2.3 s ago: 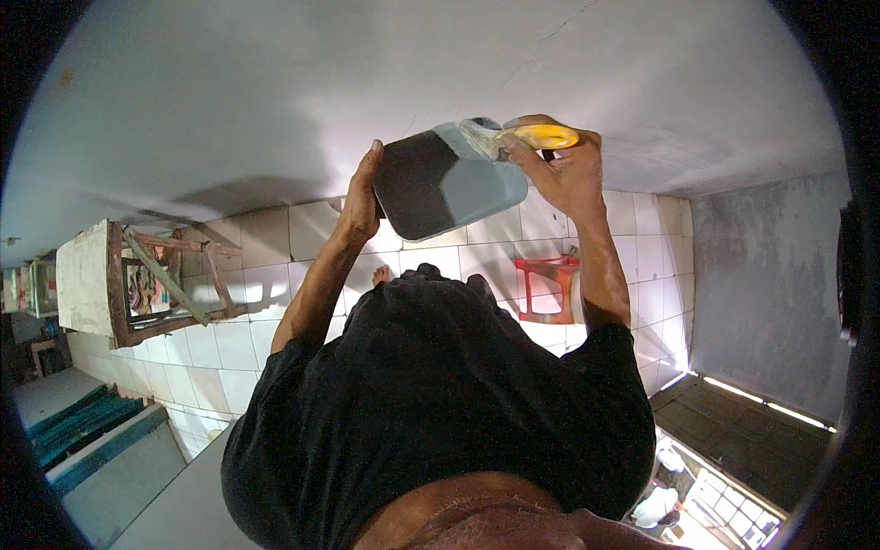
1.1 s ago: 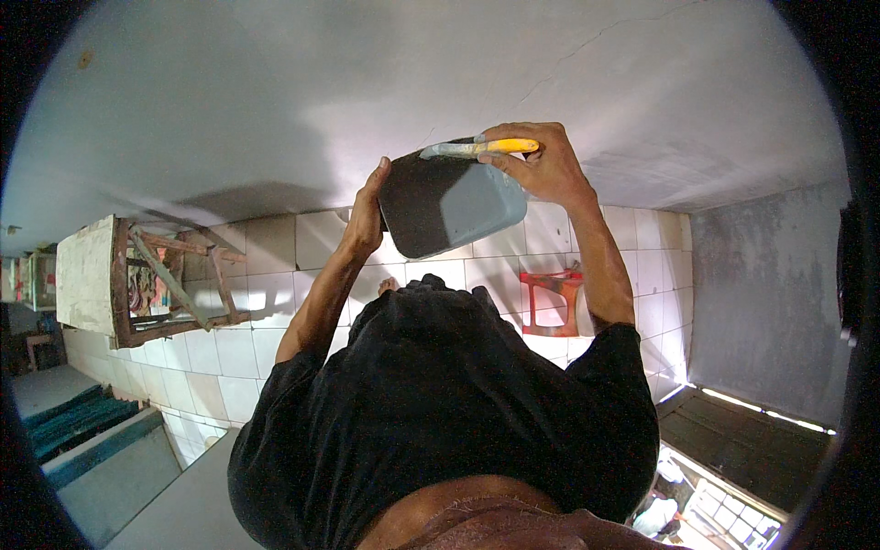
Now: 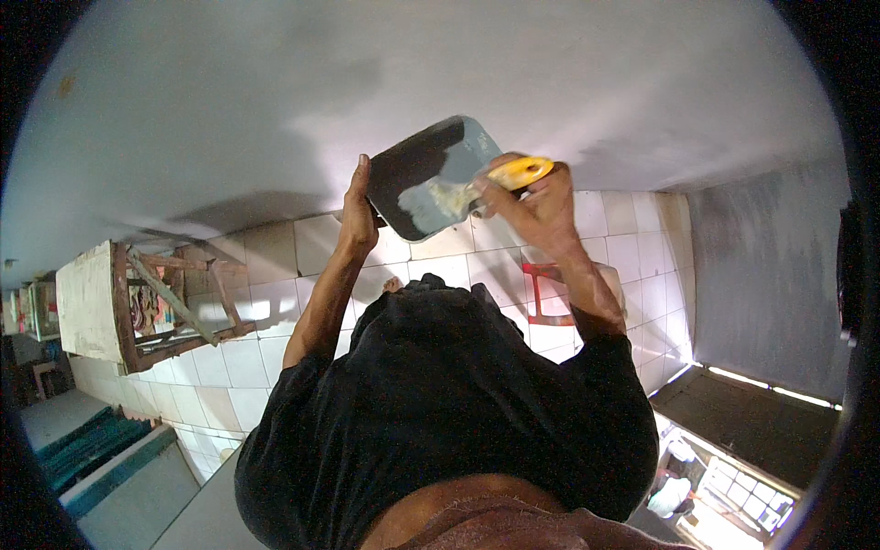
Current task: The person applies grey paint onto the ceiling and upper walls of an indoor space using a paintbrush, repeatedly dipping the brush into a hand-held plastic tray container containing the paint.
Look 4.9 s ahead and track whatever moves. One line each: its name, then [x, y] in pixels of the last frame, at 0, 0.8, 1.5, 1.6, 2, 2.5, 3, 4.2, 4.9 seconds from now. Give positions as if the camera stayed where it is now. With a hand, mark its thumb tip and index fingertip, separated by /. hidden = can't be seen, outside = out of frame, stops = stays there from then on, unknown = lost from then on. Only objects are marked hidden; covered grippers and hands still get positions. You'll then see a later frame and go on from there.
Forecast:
plastic paint tray: [433, 176] [418, 179] [464, 286] [470, 309] [485, 265] [491, 234] [486, 200] [407, 249] [425, 224]
yellow-handled paintbrush: [477, 188] [484, 146] [461, 318] [465, 342] [507, 234] [510, 200] [490, 226] [429, 249] [450, 177]
left hand: [361, 159]/[390, 159] [340, 166]/[373, 169] [398, 278]/[418, 276] [408, 297]/[433, 301] [426, 242]/[448, 247] [421, 205]/[449, 206] [418, 181]/[444, 187] [343, 242]/[374, 237] [349, 210]/[384, 206]
right hand: [479, 186]/[484, 175] [480, 149]/[488, 143] [458, 324]/[463, 314] [460, 346]/[467, 337] [514, 243]/[513, 227] [515, 207]/[515, 191] [491, 234]/[497, 221] [434, 246]/[436, 238] [454, 190]/[455, 169]

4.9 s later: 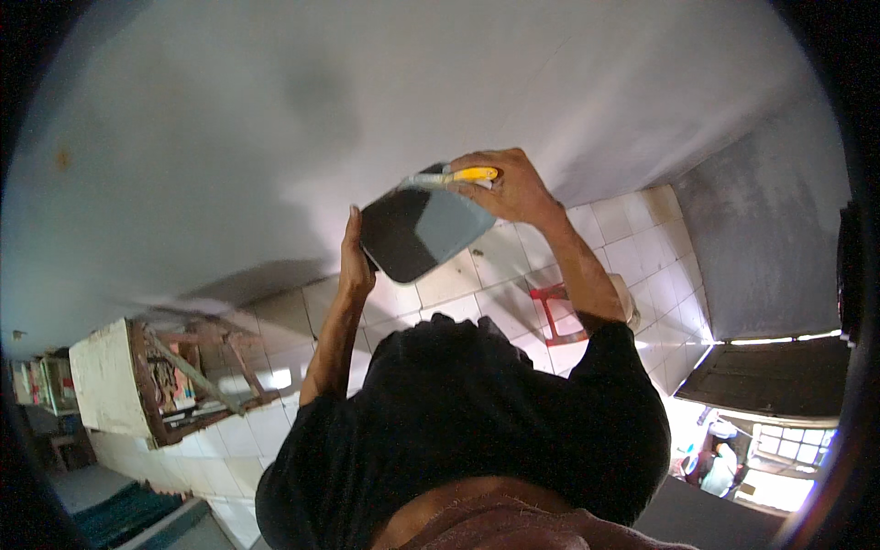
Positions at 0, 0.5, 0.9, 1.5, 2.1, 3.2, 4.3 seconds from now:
plastic paint tray: [425, 224] [399, 313] [387, 340] [377, 358] [395, 347] [388, 355] [391, 355]
yellow-handled paintbrush: [450, 177] [448, 92] [511, 61] [316, 143] [428, 71] [385, 129] [546, 78]
left hand: [349, 210]/[384, 206] [333, 321]/[362, 307] [328, 355]/[353, 339] [325, 381]/[348, 360] [343, 371]/[366, 350] [340, 379]/[361, 359] [341, 382]/[362, 360]
right hand: [454, 190]/[455, 169] [448, 91]/[445, 85] [526, 60]/[522, 59] [325, 149]/[325, 135] [427, 86]/[436, 73] [398, 132]/[400, 126] [538, 84]/[541, 78]

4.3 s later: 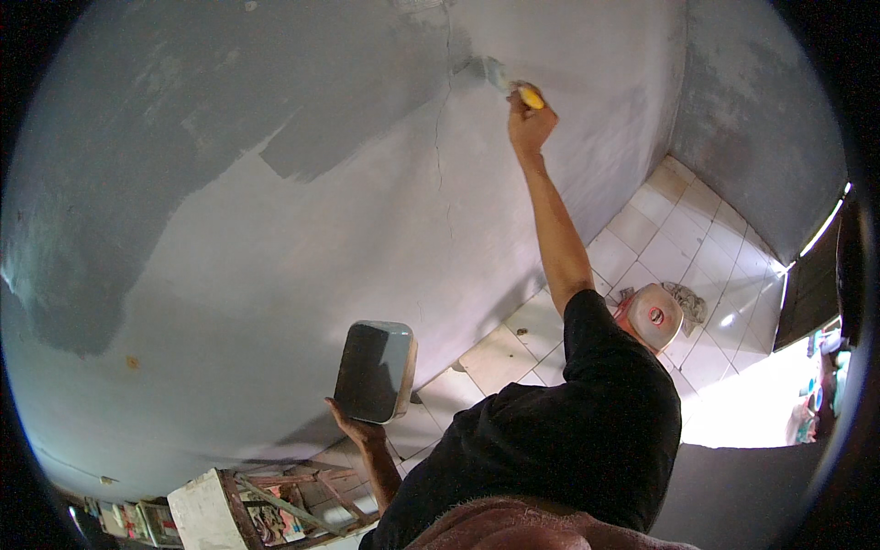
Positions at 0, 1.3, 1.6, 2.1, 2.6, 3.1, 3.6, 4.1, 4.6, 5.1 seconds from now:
plastic paint tray: [375, 371] [371, 374] [372, 374] [370, 376] [379, 372] [377, 374] [374, 372] [383, 379] [370, 389] [354, 397]
yellow-handled paintbrush: [512, 85] [359, 191] [508, 108] [388, 165] [413, 156] [353, 284] [350, 322] [369, 332] [350, 366] [335, 385]
left hand: [327, 400]/[347, 377] [324, 400]/[344, 379] [325, 403]/[345, 381] [323, 403]/[343, 382] [331, 400]/[352, 377] [324, 404]/[342, 385] [318, 397]/[345, 377] [329, 409]/[353, 389] [312, 409]/[340, 390] [299, 411]/[329, 394]
right hand: [504, 91]/[508, 86] [366, 196]/[368, 186] [505, 111]/[508, 109] [402, 168]/[404, 162] [413, 170]/[414, 162] [355, 272]/[359, 272] [350, 305]/[352, 304] [369, 311]/[365, 314] [355, 354]/[349, 351] [343, 387]/[335, 378]

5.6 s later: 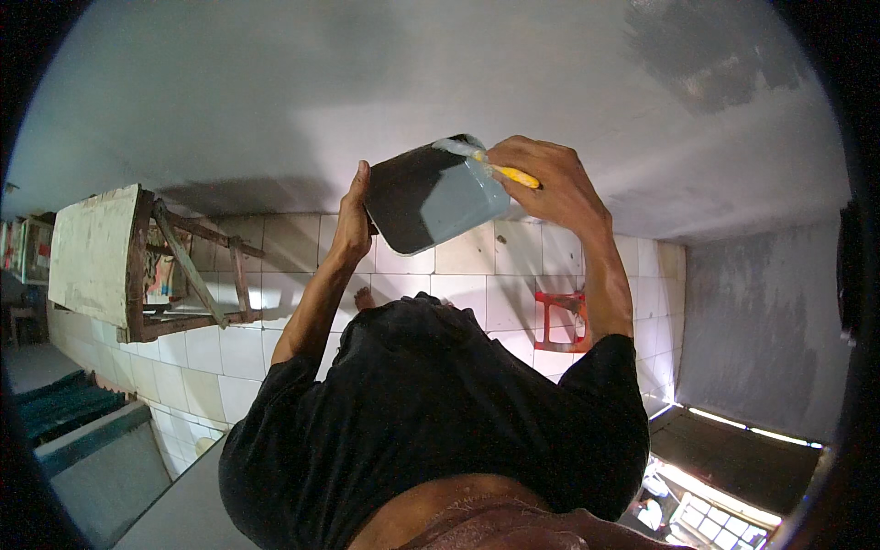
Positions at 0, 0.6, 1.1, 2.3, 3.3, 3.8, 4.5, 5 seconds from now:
plastic paint tray: [436, 194] [430, 188] [434, 195] [429, 193] [418, 181] [427, 184] [420, 177] [372, 174]
yellow-handled paintbrush: [487, 161] [462, 196] [506, 159] [473, 151] [475, 168] [505, 153] [579, 71] outside
left hand: [359, 165]/[392, 169] [364, 160]/[394, 165] [363, 165]/[390, 168] [358, 158]/[392, 162] [346, 159]/[379, 159] [351, 160]/[381, 160] [346, 158]/[380, 157] [303, 165]/[339, 158]
right hand: [499, 180]/[492, 162] [478, 190]/[474, 180] [502, 166]/[511, 152] [479, 167]/[478, 147] [478, 167]/[487, 162] [497, 156]/[510, 152] [587, 67]/[582, 68] outside

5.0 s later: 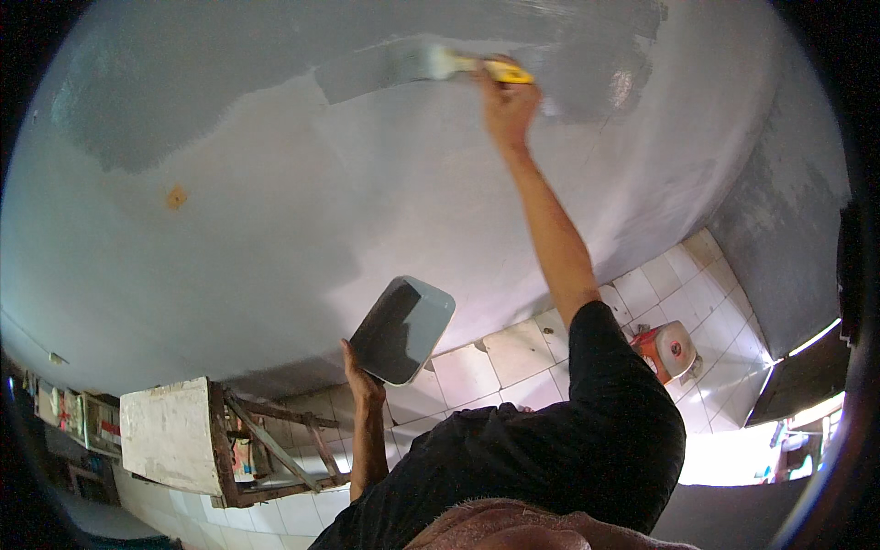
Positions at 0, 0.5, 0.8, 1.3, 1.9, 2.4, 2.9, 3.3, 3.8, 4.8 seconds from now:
plastic paint tray: [401, 330] [368, 339] [365, 339] [363, 340] [380, 348] [377, 349] [363, 341] [364, 345] [376, 346] [376, 343]
yellow-handled paintbrush: [474, 65] [374, 84] [426, 60] [310, 94] [561, 67] [451, 62] [405, 66] [481, 51] [415, 267] [386, 308]
left hand: [344, 340]/[370, 326] [313, 349]/[339, 336] [310, 348]/[338, 335] [307, 350]/[335, 338] [323, 365]/[349, 346] [322, 362]/[349, 347] [307, 348]/[335, 336] [309, 351]/[335, 339] [317, 350]/[345, 340] [320, 350]/[348, 342]
right hand: [485, 65]/[490, 63] [372, 103]/[378, 85] [429, 64]/[439, 62] [316, 102]/[330, 88] [551, 69]/[558, 68] [464, 63]/[468, 61] [399, 79]/[411, 65] [490, 52]/[502, 59] [426, 257]/[429, 242] [382, 315]/[390, 304]

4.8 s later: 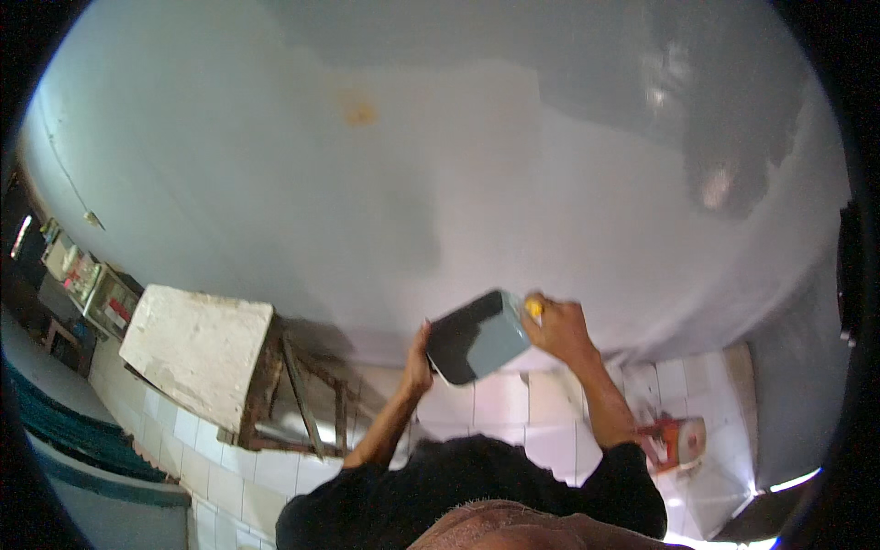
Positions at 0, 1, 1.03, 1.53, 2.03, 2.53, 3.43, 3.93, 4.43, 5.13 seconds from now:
plastic paint tray: [477, 337] [479, 338] [479, 338] [486, 333] [497, 346] [480, 334] [423, 330] [404, 337] [396, 333] [386, 334]
yellow-handled paintbrush: [527, 308] [518, 307] [520, 307] [500, 335] [518, 309] [500, 335] [601, 119] [361, 99] [606, 132] [590, 137]
left hand: [422, 324]/[447, 326] [429, 315]/[454, 317] [427, 315]/[453, 317] [437, 312]/[460, 313] [439, 318]/[461, 325] [425, 316]/[450, 319] [368, 312]/[396, 313] [350, 320]/[378, 320] [341, 320]/[370, 321] [334, 321]/[363, 320]
right hand: [521, 313]/[531, 306] [513, 318]/[512, 306] [515, 315]/[515, 305] [502, 339]/[508, 330] [522, 316]/[524, 303] [505, 338]/[509, 328] [600, 115]/[605, 118] [356, 106]/[368, 98] [586, 121]/[593, 124] [584, 133]/[589, 138]

